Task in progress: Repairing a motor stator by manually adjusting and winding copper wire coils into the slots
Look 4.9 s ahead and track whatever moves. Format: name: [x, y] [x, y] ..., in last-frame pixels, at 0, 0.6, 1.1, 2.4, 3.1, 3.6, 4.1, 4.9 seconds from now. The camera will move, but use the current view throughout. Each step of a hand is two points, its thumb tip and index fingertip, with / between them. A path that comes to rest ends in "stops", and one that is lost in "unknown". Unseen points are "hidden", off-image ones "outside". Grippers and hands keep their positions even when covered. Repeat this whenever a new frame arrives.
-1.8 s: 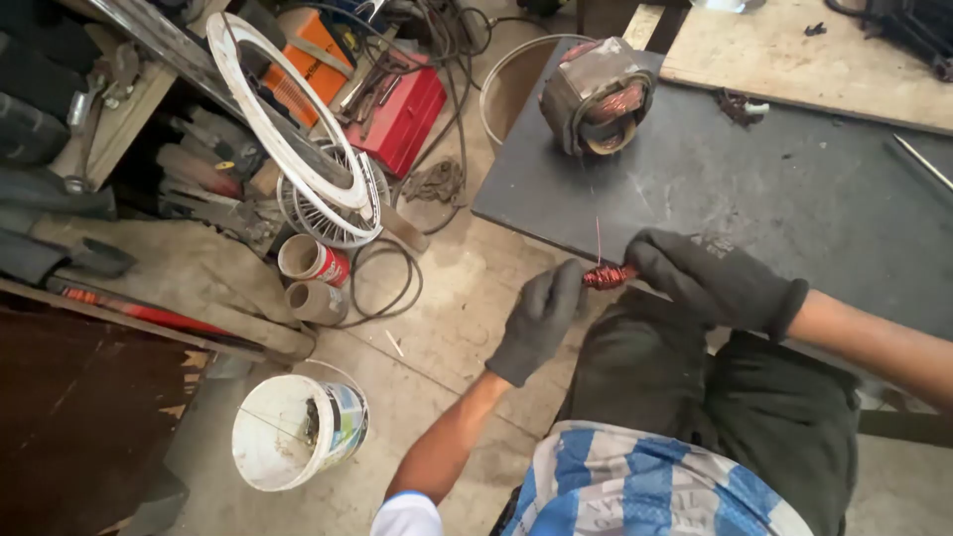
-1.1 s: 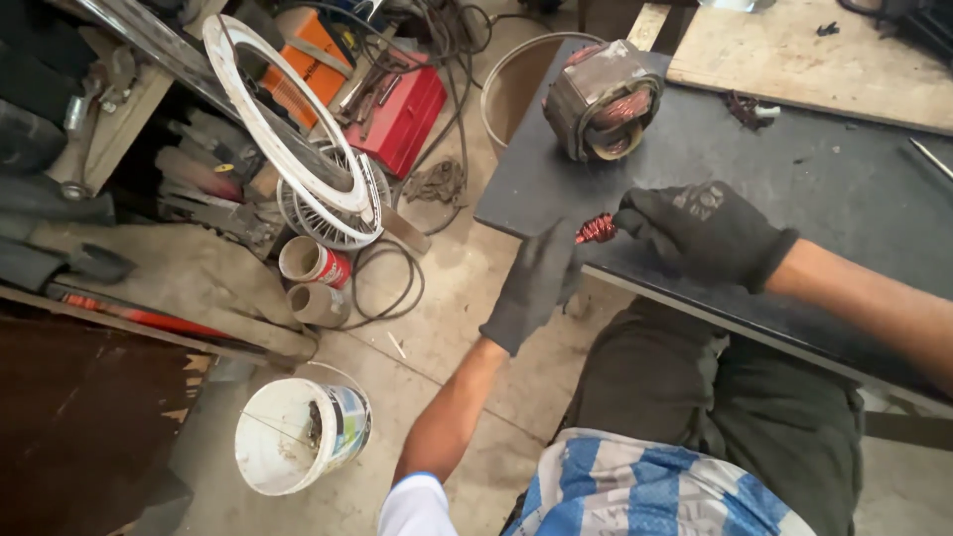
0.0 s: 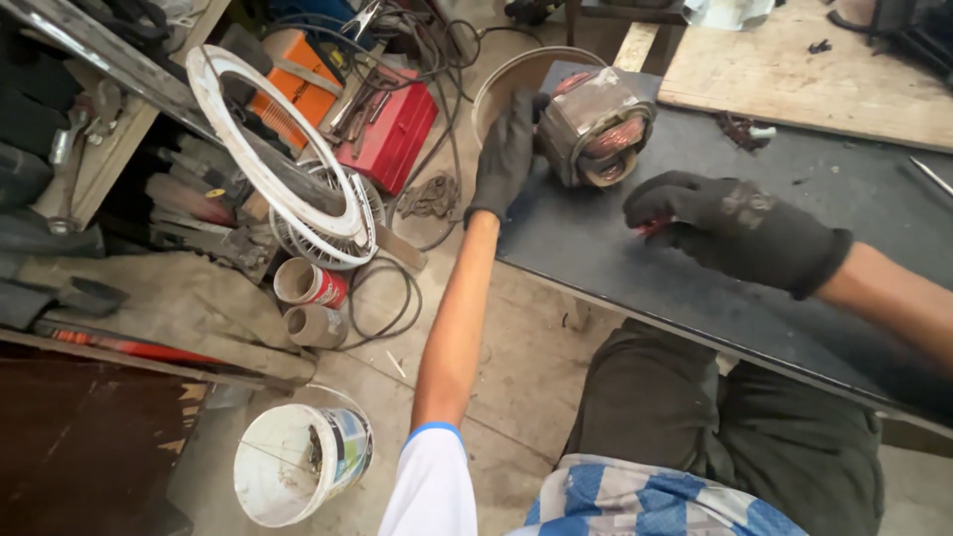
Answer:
small copper wire bundle: [649, 226] hidden hidden hidden hidden outside [637, 513] [622, 435]
left hand: [539, 155]/[522, 88] [531, 106]/[543, 91] [545, 98]/[558, 78] [581, 142]/[572, 123] outside outside/[627, 532] [613, 534]/[611, 524] [590, 432]/[602, 434]
right hand: [657, 238]/[635, 229] [614, 214]/[606, 187] [634, 186]/[590, 173] unknown

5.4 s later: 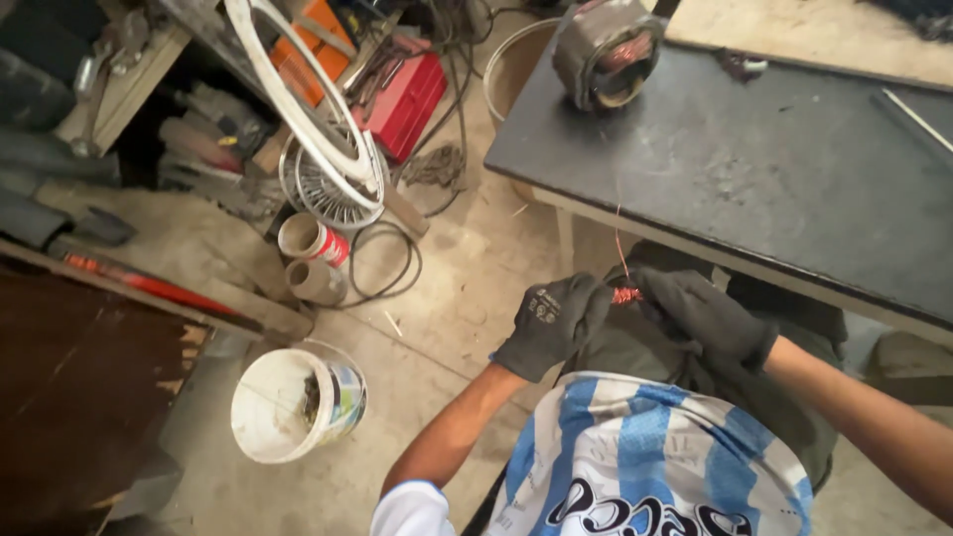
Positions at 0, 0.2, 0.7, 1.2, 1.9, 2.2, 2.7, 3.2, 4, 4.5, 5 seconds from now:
small copper wire bundle: [625, 295] [616, 287] [614, 256] [603, 250] [598, 222] [606, 215] [617, 198] [625, 183] [631, 149] [636, 134] [647, 133]
left hand: [604, 296]/[600, 285] [594, 297]/[602, 267] [590, 260]/[587, 256] [575, 234]/[575, 270] [571, 196]/[566, 246] [577, 200]/[581, 230] [586, 179]/[591, 190] [608, 179]/[598, 181] [602, 125]/[587, 176] [609, 113]/[591, 153] [485, 68]/[512, 95]
right hand: [640, 260]/[645, 309] [647, 293]/[647, 262] [656, 264]/[649, 245] [631, 237]/[643, 259] [637, 229]/[635, 215] [629, 205]/[659, 235] [642, 204]/[660, 225] [649, 159]/[672, 205] [660, 156]/[668, 169] [642, 142]/[625, 104] [669, 130]/[640, 128]

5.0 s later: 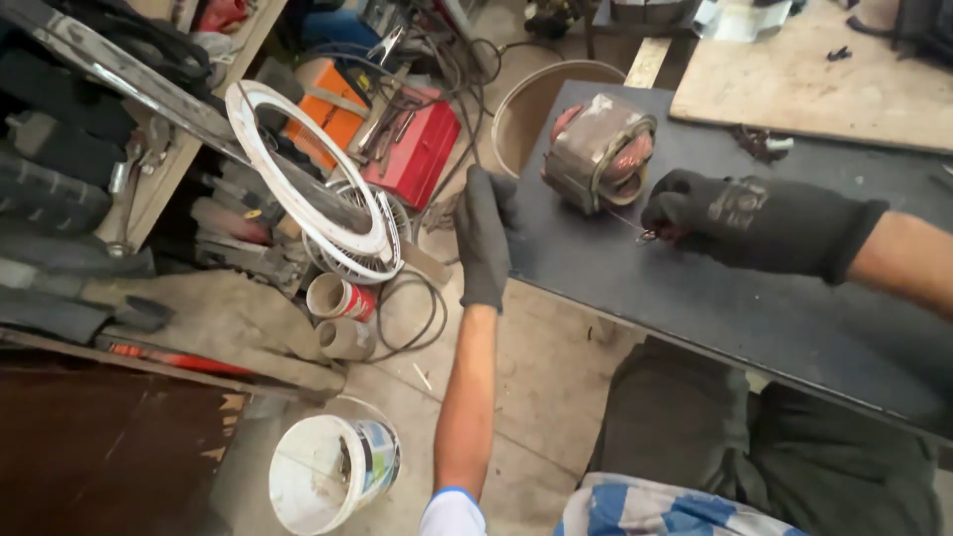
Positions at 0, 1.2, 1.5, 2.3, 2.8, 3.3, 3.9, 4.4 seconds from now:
small copper wire bundle: [663, 232] hidden hidden hidden hidden outside outside outside
motor stator with copper windings: [599, 152] [596, 153] [600, 140] [600, 148] [601, 149] [614, 160] [615, 150] [609, 179]
left hand: [475, 174]/[508, 195] [526, 154]/[534, 137] [539, 138]/[553, 131] [543, 155]/[549, 134] [537, 146]/[546, 131] [623, 174]/[561, 132] [602, 173]/[565, 121] outside
right hand: [688, 229]/[655, 226] [639, 210]/[635, 189] [621, 194]/[629, 178] [643, 201]/[668, 198] outside outside outside outside

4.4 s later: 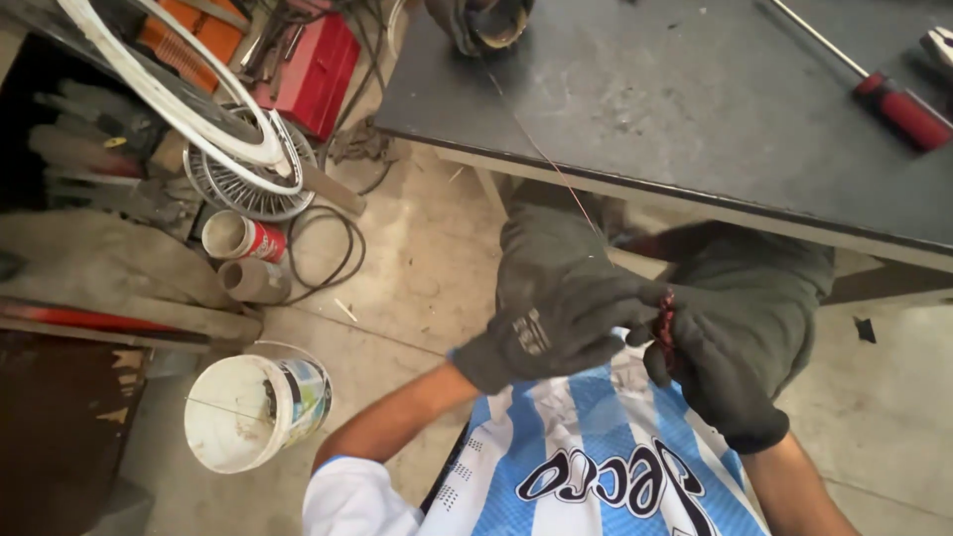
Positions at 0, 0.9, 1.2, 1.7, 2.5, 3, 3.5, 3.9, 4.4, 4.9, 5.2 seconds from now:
small copper wire bundle: [667, 325] [598, 369] [560, 373] [579, 338] [568, 281] [521, 266] [516, 223] [508, 206] [490, 140] [493, 104] [504, 74]
left hand: [631, 340]/[646, 297] [570, 369]/[570, 363] [537, 380]/[530, 381] [555, 341]/[549, 313] [548, 302]/[546, 273] [493, 264]/[489, 293] [486, 225]/[483, 242] [483, 191]/[481, 252] [472, 142]/[470, 184] [472, 110]/[472, 125] [496, 78]/[489, 111]
right hand: [684, 310]/[661, 328] [619, 372]/[603, 360] [586, 379]/[597, 388] [602, 333]/[616, 364] [599, 287]/[588, 269] [554, 250]/[553, 262] [550, 233]/[534, 216] [540, 215]/[546, 199] [518, 140]/[522, 129] [512, 77]/[518, 110] [502, 102]/[484, 59]

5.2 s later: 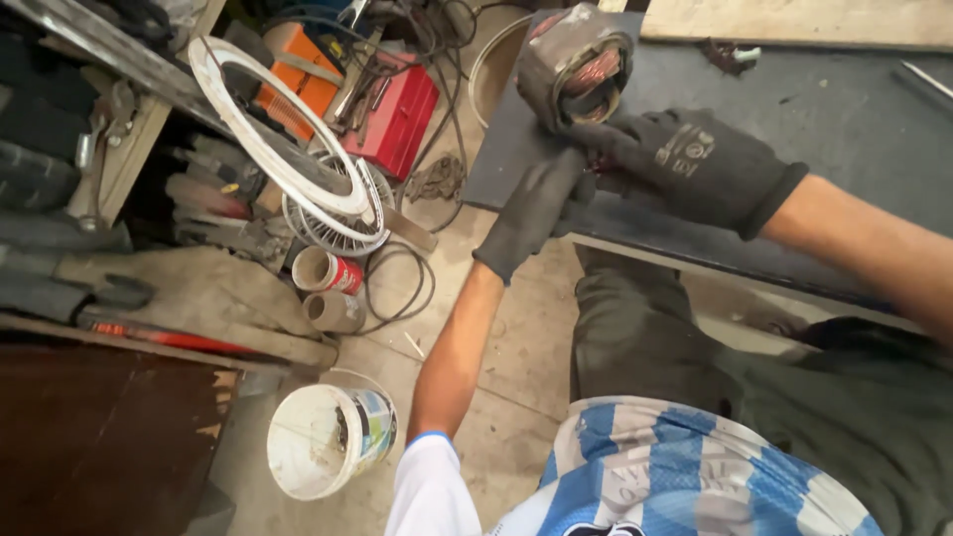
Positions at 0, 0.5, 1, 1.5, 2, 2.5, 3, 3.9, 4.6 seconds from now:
small copper wire bundle: [599, 161] [624, 109] [608, 132] [763, 248] [728, 479] [677, 474] [626, 470] [607, 409] [572, 351]
left hand: [590, 163]/[579, 189] [482, 57]/[496, 48] [510, 73]/[515, 37] [519, 83]/[516, 51] [567, 222]/[542, 186] [647, 507]/[618, 483] [607, 464]/[586, 508] [582, 418]/[580, 418] [559, 385]/[555, 387]
right hand: [597, 192]/[580, 150] [635, 114]/[607, 98] [633, 127]/[621, 112] [794, 260]/[794, 223] [749, 489]/[728, 450] [650, 502]/[641, 471] [662, 475]/[653, 449] [632, 392]/[637, 424] [603, 355]/[587, 327]

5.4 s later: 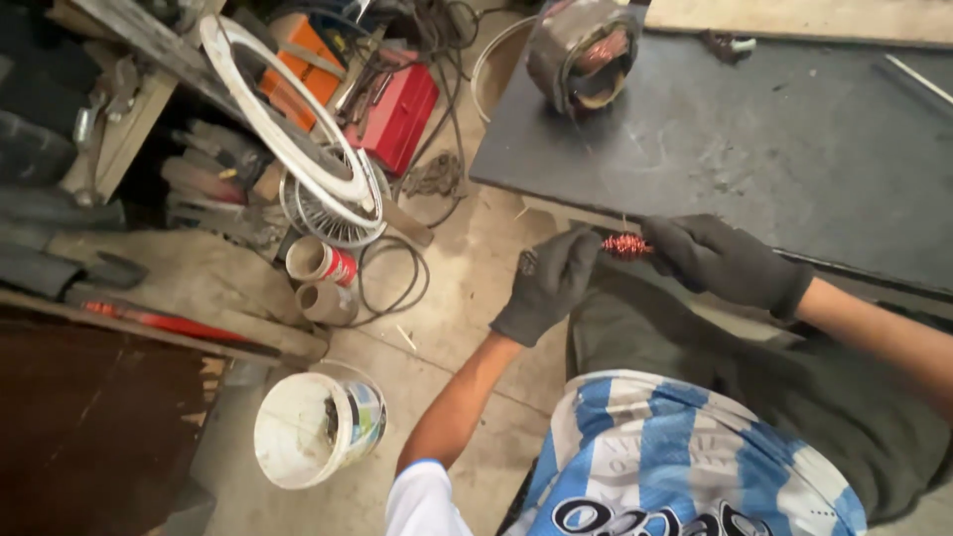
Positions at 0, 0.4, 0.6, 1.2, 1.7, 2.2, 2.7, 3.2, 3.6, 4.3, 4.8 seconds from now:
small copper wire bundle: [625, 244] [618, 207] [613, 193] [614, 167] [668, 90] [615, 93] [827, 302] [775, 445] [783, 452] [740, 454] [738, 444]
motor stator with copper windings: [584, 55] [584, 55] [584, 55] [584, 55] [584, 55] [583, 48] [591, 43] [590, 37] [597, 51] [593, 114] hidden
left hand: [590, 243]/[586, 241] [588, 215]/[591, 208] [585, 196]/[576, 193] [587, 163]/[584, 179] [490, 66]/[502, 65] [527, 31]/outside [555, 32]/[548, 4] [598, 65]/[544, 6] [598, 91]/[562, 52] [709, 442]/[700, 450] [722, 424]/[710, 463]
right hand: [647, 227]/[670, 263] [649, 186]/[675, 222] [642, 177]/[662, 212] [641, 168]/[629, 147] [668, 107]/[655, 74] [621, 89]/[628, 74] [872, 292]/[879, 268] [736, 450]/[752, 451] [741, 453]/[760, 461] [729, 480]/[743, 406] [740, 459]/[788, 457]

